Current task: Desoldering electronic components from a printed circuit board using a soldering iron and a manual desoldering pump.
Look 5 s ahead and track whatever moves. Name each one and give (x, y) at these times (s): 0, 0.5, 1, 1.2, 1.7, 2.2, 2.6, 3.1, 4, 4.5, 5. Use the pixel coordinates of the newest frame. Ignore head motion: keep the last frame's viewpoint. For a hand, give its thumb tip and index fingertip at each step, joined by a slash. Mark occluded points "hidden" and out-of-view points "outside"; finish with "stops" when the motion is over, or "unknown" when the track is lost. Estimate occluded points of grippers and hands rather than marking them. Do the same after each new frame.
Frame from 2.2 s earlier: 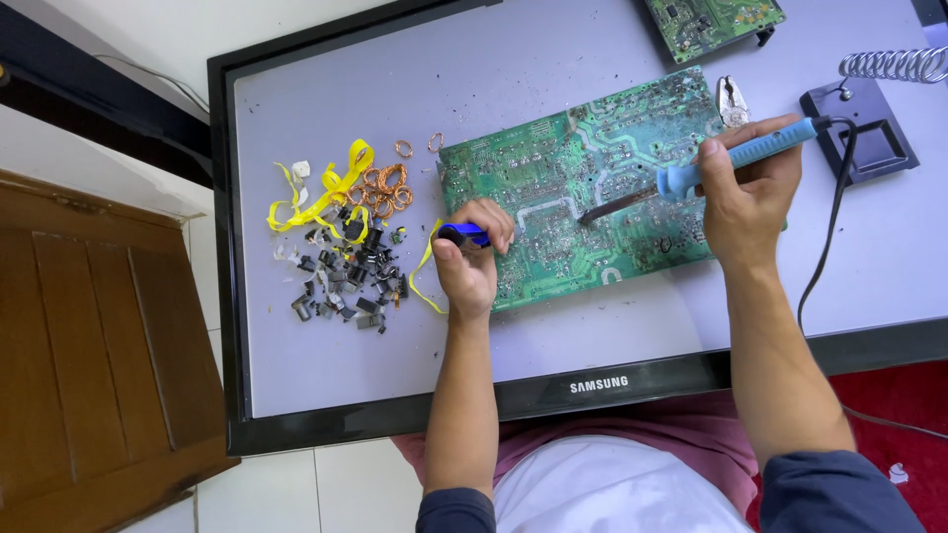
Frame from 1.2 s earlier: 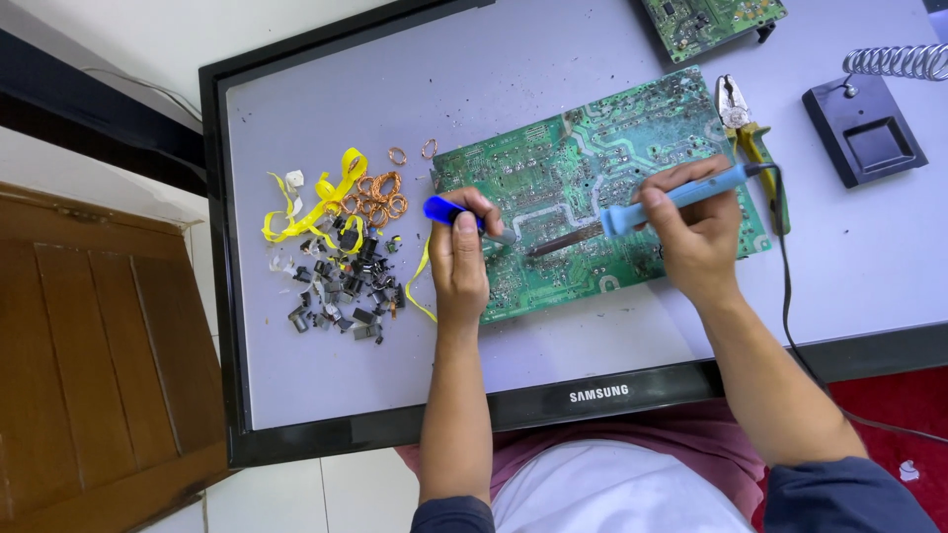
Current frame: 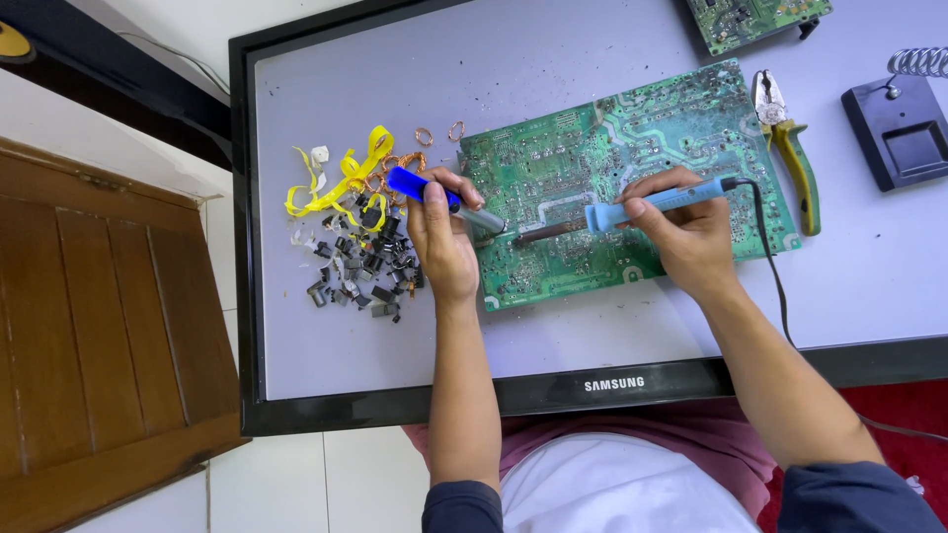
light blue soldering iron: (624, 212) (622, 210) (606, 193) (602, 185) (607, 186) (600, 192) (610, 193) (613, 192) (599, 211) (577, 244) (608, 203)
blue and gray desoldering pump: (447, 201) (454, 193) (418, 209) stops
left hand: (431, 188)/(455, 184) (442, 178)/(468, 178) (393, 194)/(416, 190) stops
right hand: (624, 202)/(626, 196) (626, 193)/(628, 192) (612, 175)/(614, 178) (611, 164)/(613, 167) (615, 163)/(616, 166) (607, 174)/(609, 175) (619, 172)/(623, 172) (622, 170)/(626, 172) (594, 216)/(606, 201) (566, 255)/(569, 247) (602, 180)/(620, 185)

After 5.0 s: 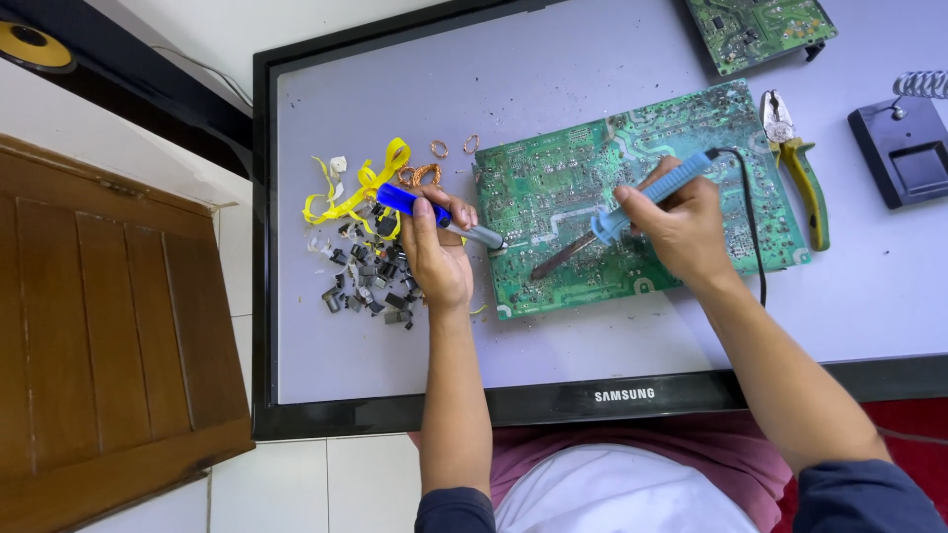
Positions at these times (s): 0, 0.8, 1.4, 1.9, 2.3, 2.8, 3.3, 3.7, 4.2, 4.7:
light blue soldering iron: (622, 216) (622, 221) (613, 242) (609, 242) (619, 219) (620, 221) (635, 210) stops
blue and gray desoldering pump: (441, 218) (439, 217) (442, 217) (443, 221) (448, 218) (459, 229) (465, 234) (484, 234) (432, 232) (437, 233)
left hand: (420, 203)/(443, 201) (418, 204)/(443, 202) (422, 204)/(444, 202) (419, 207)/(441, 205) (469, 210)/(452, 195) (477, 219)/(464, 205) (484, 224)/(473, 212) (506, 229)/(501, 227) (447, 219)/(439, 213) (448, 219)/(440, 212)
right hand: (616, 194)/(633, 200) (620, 199)/(634, 204) (603, 236)/(626, 235) (599, 236)/(616, 234) (617, 204)/(633, 209) (616, 200)/(633, 202) (636, 181)/(647, 192) (635, 184)/(646, 195) (626, 187)/(635, 197) (633, 182)/(642, 192)

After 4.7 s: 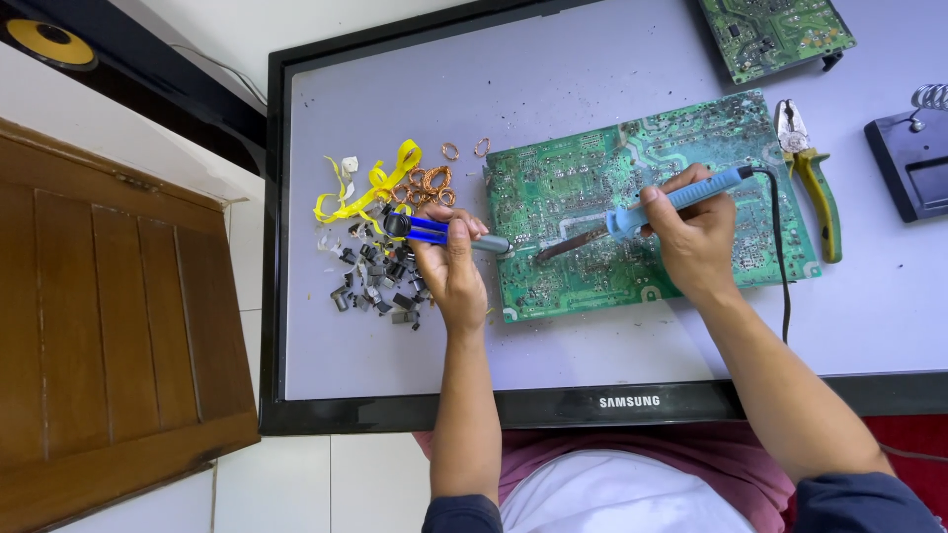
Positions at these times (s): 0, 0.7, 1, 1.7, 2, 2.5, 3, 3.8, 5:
blue and gray desoldering pump: (447, 235) (449, 235) (448, 235) (459, 233) (462, 232) (467, 228) (464, 229) (459, 231) (450, 236)
left hand: (459, 222)/(452, 215) (463, 222)/(453, 216) (465, 222)/(455, 216) (473, 221)/(466, 216) (475, 217)/(468, 214) (481, 217)/(475, 213) (479, 216)/(473, 212) (474, 218)/(466, 212) (460, 231)/(456, 213)
right hand: (645, 190)/(653, 200) (649, 181)/(658, 188) (645, 182)/(654, 192) (642, 187)/(650, 196) (638, 189)/(644, 198) (641, 190)/(647, 197) (634, 192)/(640, 201) (632, 198)/(639, 206) (630, 203)/(639, 195)

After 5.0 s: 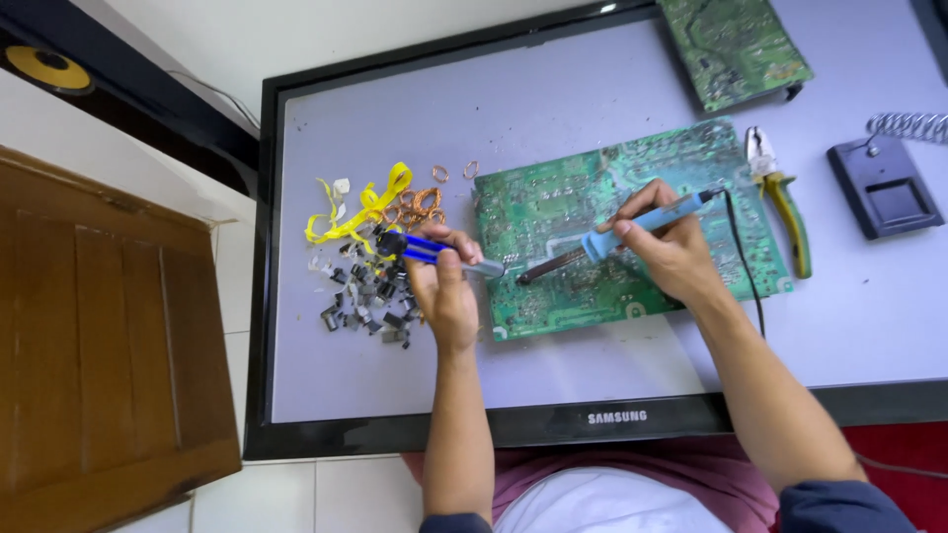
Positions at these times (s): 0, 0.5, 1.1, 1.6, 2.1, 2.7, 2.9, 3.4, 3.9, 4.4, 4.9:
light blue soldering iron: (612, 238) (614, 236) (618, 233) (638, 226) (661, 205) (635, 204) (642, 203) (627, 210) stops
blue and gray desoldering pump: (440, 256) (445, 254) (457, 262) (474, 249) (484, 231) (466, 241) stops
left hand: (450, 251)/(446, 235) (447, 252)/(451, 234) (409, 281)/(482, 272) (448, 236)/(499, 265) (488, 231)/(514, 224) (446, 233)/(474, 225) (440, 233)/(464, 223) (442, 232)/(467, 225) stops
right hand: (612, 223)/(620, 216) (621, 214)/(628, 210) (624, 209)/(632, 208) (644, 198)/(653, 197) (673, 175)/(682, 182) (639, 195)/(656, 191) (648, 189)/(663, 187) (636, 196)/(649, 192) stops

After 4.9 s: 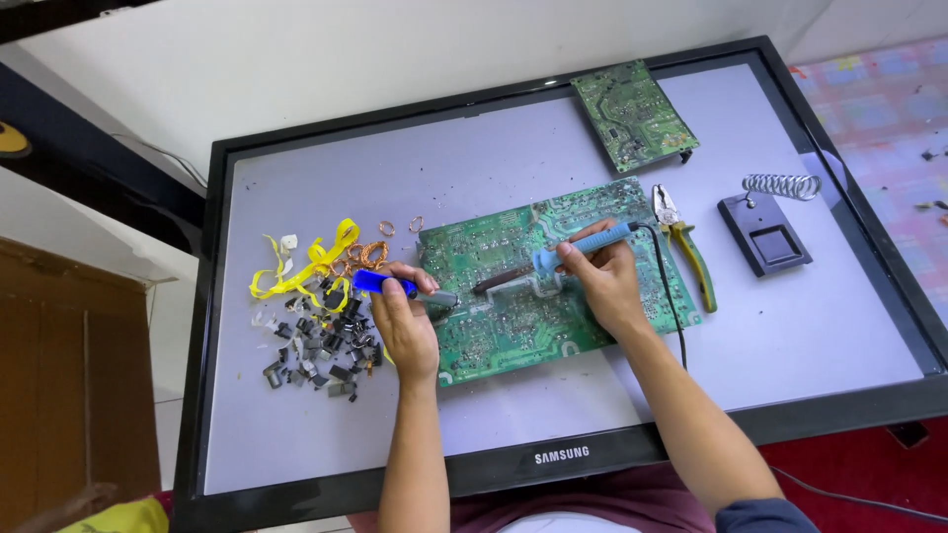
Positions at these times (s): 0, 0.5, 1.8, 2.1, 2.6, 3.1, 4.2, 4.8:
light blue soldering iron: (555, 258) (554, 257) (549, 261) (560, 253) (559, 254) (552, 263) (558, 260) (574, 250)
blue and gray desoldering pump: (406, 290) (406, 292) (408, 291) (406, 293) (407, 291) (406, 291) (409, 278) (434, 271)
left hand: (389, 283)/(412, 275) (388, 285)/(412, 276) (388, 285)/(411, 278) (386, 286)/(411, 277) (387, 285)/(411, 277) (387, 285)/(410, 276) (423, 267)/(410, 258) (452, 266)/(448, 265)

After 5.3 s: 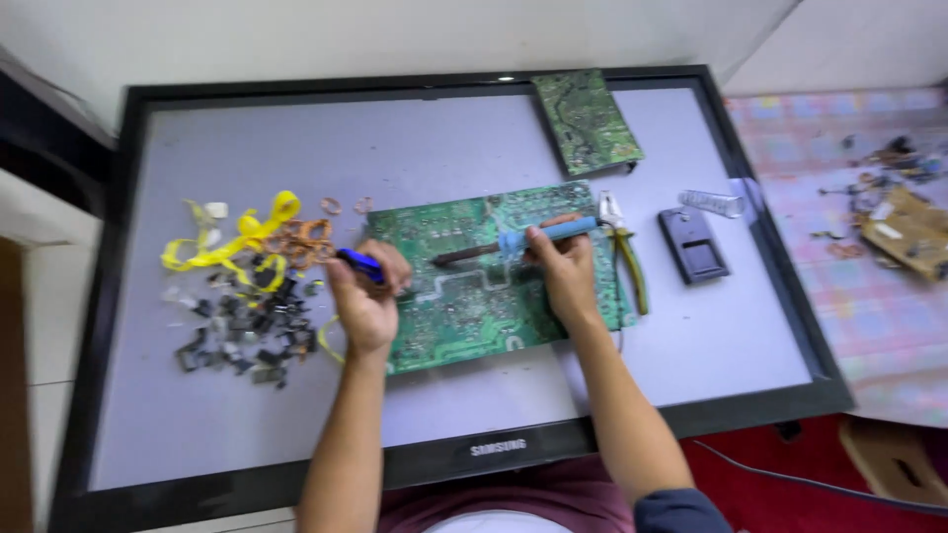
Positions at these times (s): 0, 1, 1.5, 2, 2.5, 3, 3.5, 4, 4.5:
blue and gray desoldering pump: (372, 269) (382, 254) (382, 232) (402, 231) (377, 251) (378, 259) (389, 252) stops
left hand: (322, 262)/(391, 286) (371, 248)/(399, 245) (400, 226)/(391, 211) (418, 224)/(415, 216) (346, 246)/(396, 250) (350, 244)/(399, 275) (382, 244)/(402, 239) (371, 242)/(396, 241) (372, 242)/(397, 241)
right hand: (532, 227)/(543, 227) (520, 247)/(537, 235) (528, 232)/(544, 230) (545, 224)/(561, 227) (534, 225)/(546, 226) stops

